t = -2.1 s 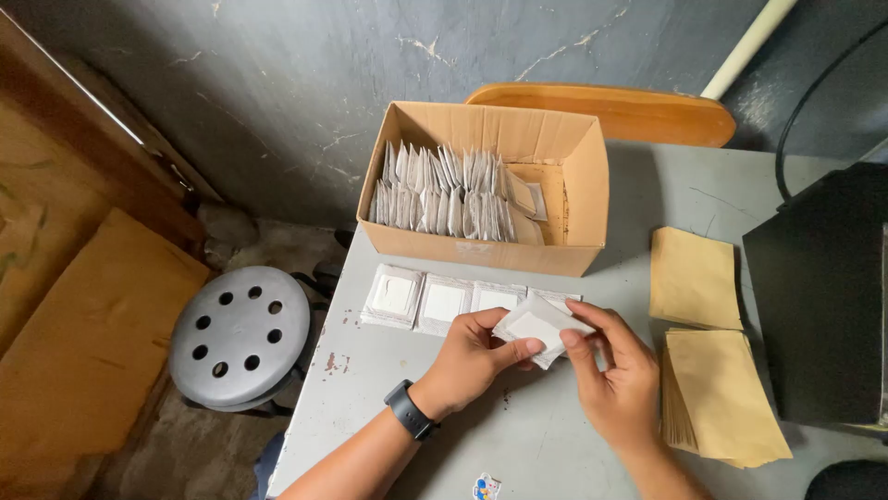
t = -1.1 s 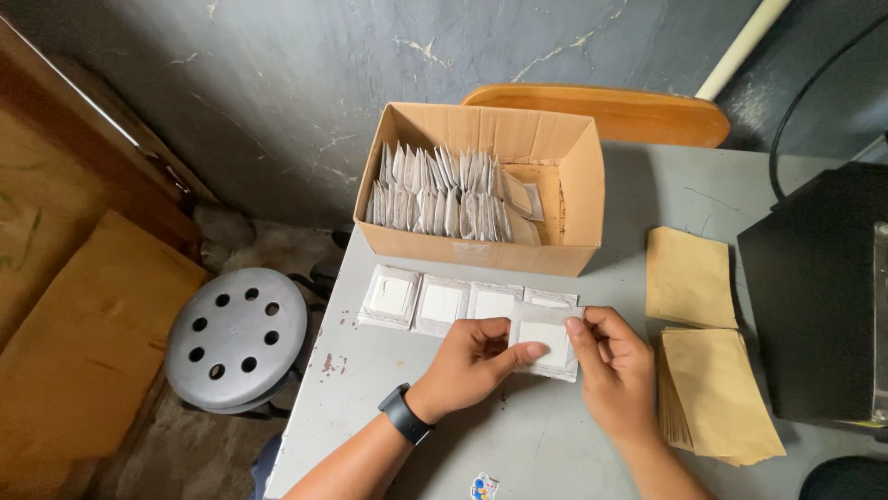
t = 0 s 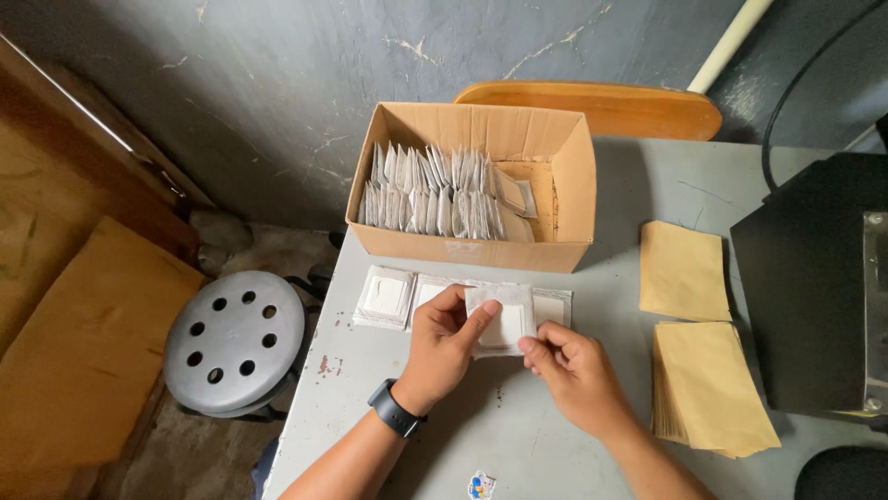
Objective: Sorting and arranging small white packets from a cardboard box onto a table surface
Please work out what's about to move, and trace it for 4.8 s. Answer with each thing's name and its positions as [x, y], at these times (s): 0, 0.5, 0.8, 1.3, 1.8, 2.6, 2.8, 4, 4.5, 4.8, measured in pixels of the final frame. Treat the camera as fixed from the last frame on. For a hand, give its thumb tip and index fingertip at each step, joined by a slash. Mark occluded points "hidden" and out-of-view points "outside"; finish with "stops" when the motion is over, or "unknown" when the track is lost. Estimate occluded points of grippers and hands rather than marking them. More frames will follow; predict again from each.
small white packet: [501, 321] [536, 328] [522, 322] [532, 340] [538, 361] [529, 354] [528, 353] [496, 317] [439, 307] [442, 308]
left hand: [491, 305]/[490, 308] [522, 332]/[512, 337] [508, 317]/[496, 333] [513, 319]/[498, 348] [526, 334]/[503, 369] [505, 319]/[472, 356] [505, 318]/[480, 354] [484, 304]/[477, 282] [434, 282]/[431, 256] [438, 280]/[423, 255]
right hand: [525, 342]/[534, 366] [567, 317]/[568, 330] [559, 320]/[553, 329] [573, 320]/[567, 343] [576, 320]/[597, 363] [560, 327]/[581, 366] [560, 327]/[582, 365] [541, 332]/[533, 356] [547, 327]/[530, 340] [549, 326]/[530, 339]

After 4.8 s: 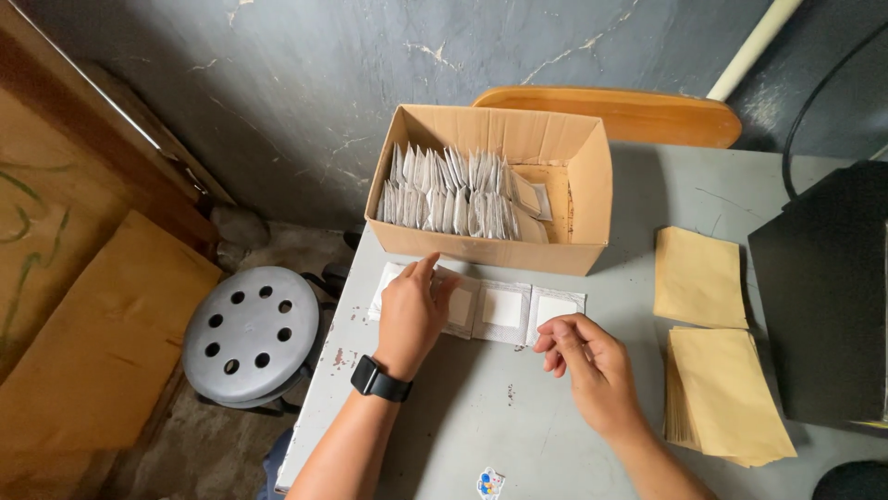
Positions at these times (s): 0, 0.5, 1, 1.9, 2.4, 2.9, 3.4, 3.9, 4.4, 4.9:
left hand: [452, 278]/[438, 253] [479, 311]/[466, 273] [450, 289]/[414, 255] [475, 312]/[455, 292] [475, 313]/[453, 290] [428, 284]/[408, 260] [413, 288]/[398, 260] [412, 302]/[397, 263] stops
right hand: [561, 326]/[541, 339] [549, 334]/[546, 338] [525, 349]/[520, 318] [528, 353]/[515, 327] [528, 354]/[514, 331] [527, 356]/[512, 335] [525, 356]/[512, 333] [525, 356]/[511, 331] [544, 347]/[522, 318] [539, 352]/[517, 322]

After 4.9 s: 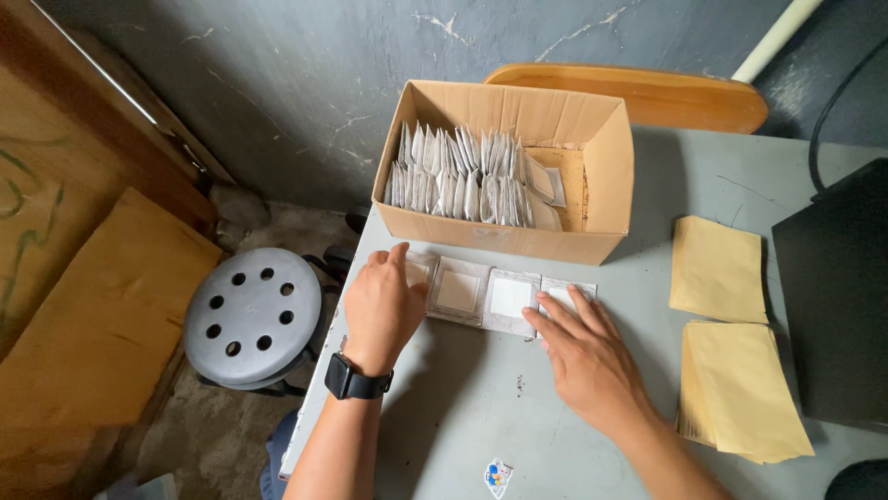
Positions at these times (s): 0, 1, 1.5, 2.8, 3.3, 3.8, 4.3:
left hand: [417, 290]/[403, 249] [420, 290]/[402, 254] [419, 290]/[402, 258] [418, 283]/[397, 252] [415, 284]/[396, 245] [428, 282]/[398, 246] [408, 253]/[401, 231]
right hand: [550, 342]/[528, 311] [544, 343]/[529, 313] [545, 344]/[529, 313] [555, 340]/[550, 301] stops

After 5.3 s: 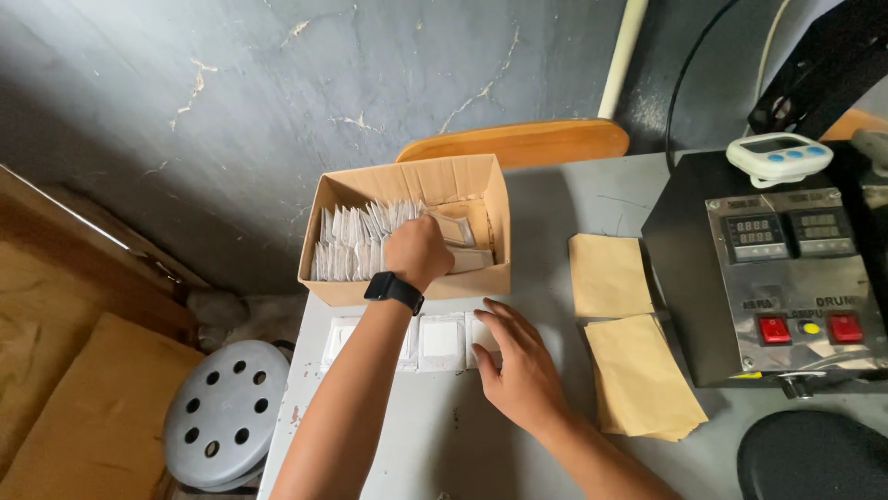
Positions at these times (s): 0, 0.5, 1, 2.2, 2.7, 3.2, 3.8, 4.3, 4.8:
small white packet: hidden hidden [441, 212] [480, 330] stops
left hand: [429, 253]/[429, 245] [442, 252]/[441, 246] [430, 212]/[431, 214] [444, 354]/[445, 352] [433, 341]/[444, 343] [428, 341]/[437, 344] [449, 353]/[446, 355] [456, 361]/[452, 362] [473, 372]/[460, 379]
right hand: [478, 345]/[476, 314] [479, 349]/[479, 321] [479, 346]/[477, 322] [485, 346]/[482, 341] [475, 351]/[473, 341] [486, 343]/[477, 329] [483, 346]/[477, 339] [483, 347]/[481, 353] [495, 334]/[488, 337]

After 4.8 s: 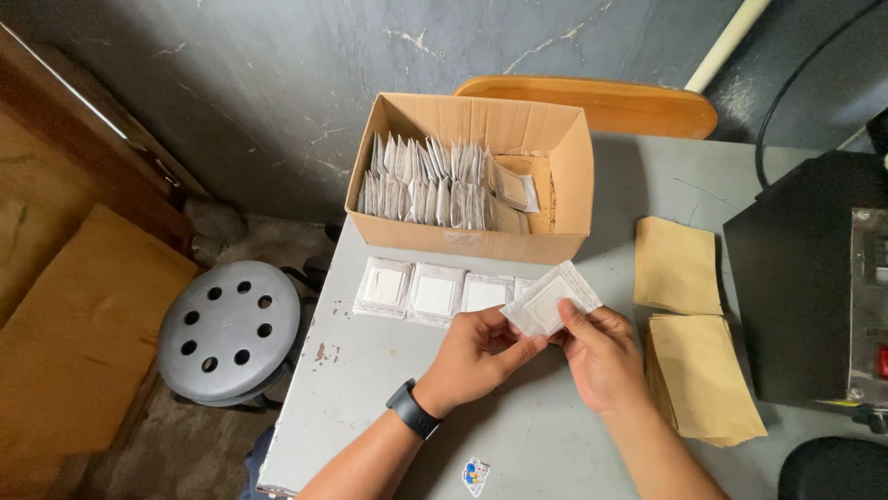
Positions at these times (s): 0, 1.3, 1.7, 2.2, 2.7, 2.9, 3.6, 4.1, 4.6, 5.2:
small white packet: [551, 303] [550, 317] [543, 316] [528, 330] [515, 334] [525, 336] [518, 331] [528, 312] [542, 304] [545, 306]
left hand: [542, 341]/[525, 346] [527, 330]/[521, 373] [514, 315]/[513, 332] [508, 302]/[498, 329] [503, 302]/[503, 316] [506, 306]/[510, 316] [493, 298]/[501, 295] [517, 313]/[510, 296] [514, 319]/[504, 325] [512, 325]/[519, 330]
right hand: [564, 305]/[554, 306] [567, 306]/[548, 303] [551, 314]/[538, 300] [535, 323]/[521, 309] [544, 318]/[536, 331] [560, 307]/[540, 310] [526, 328]/[516, 312] [558, 316]/[539, 305] [572, 309]/[549, 299] [593, 314]/[544, 303]

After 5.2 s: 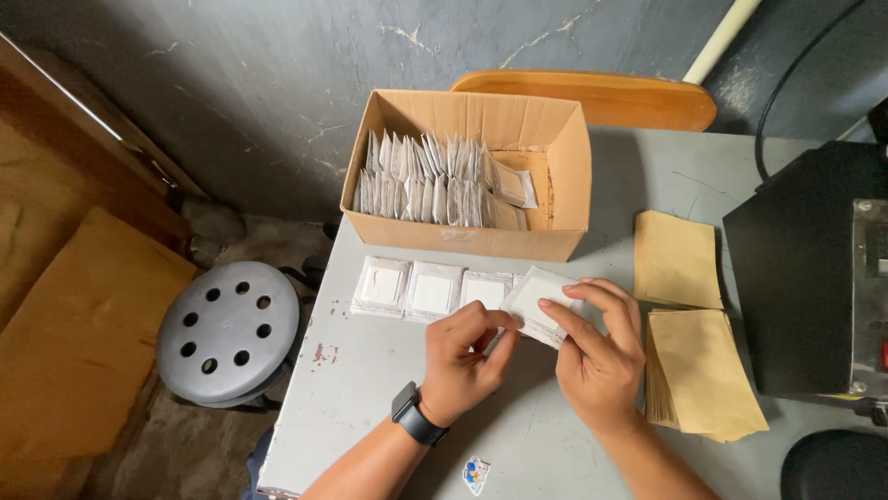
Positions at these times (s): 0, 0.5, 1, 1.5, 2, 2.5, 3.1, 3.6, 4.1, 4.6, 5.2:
small white packet: [542, 306] [539, 311] [541, 309] [541, 302] [528, 293] [522, 313] [522, 326] [516, 331] stops
left hand: [510, 325]/[516, 330] [506, 328]/[507, 342] [508, 331]/[512, 343] [521, 329]/[492, 315] [504, 304]/[492, 281] [527, 319]/[520, 327] [545, 320]/[530, 331] [505, 300]/[514, 328] [488, 291]/[470, 332] [485, 292]/[497, 295] [512, 307]/[508, 312]
right hand: [591, 313]/[542, 302] [584, 314]/[537, 307] [586, 317]/[538, 309] [570, 319]/[540, 307] [558, 310]/[570, 268] [544, 316]/[547, 277] [546, 298]/[537, 311] [531, 321]/[526, 325] [526, 324]/[523, 330] [536, 319]/[533, 330] [530, 325]/[521, 320]

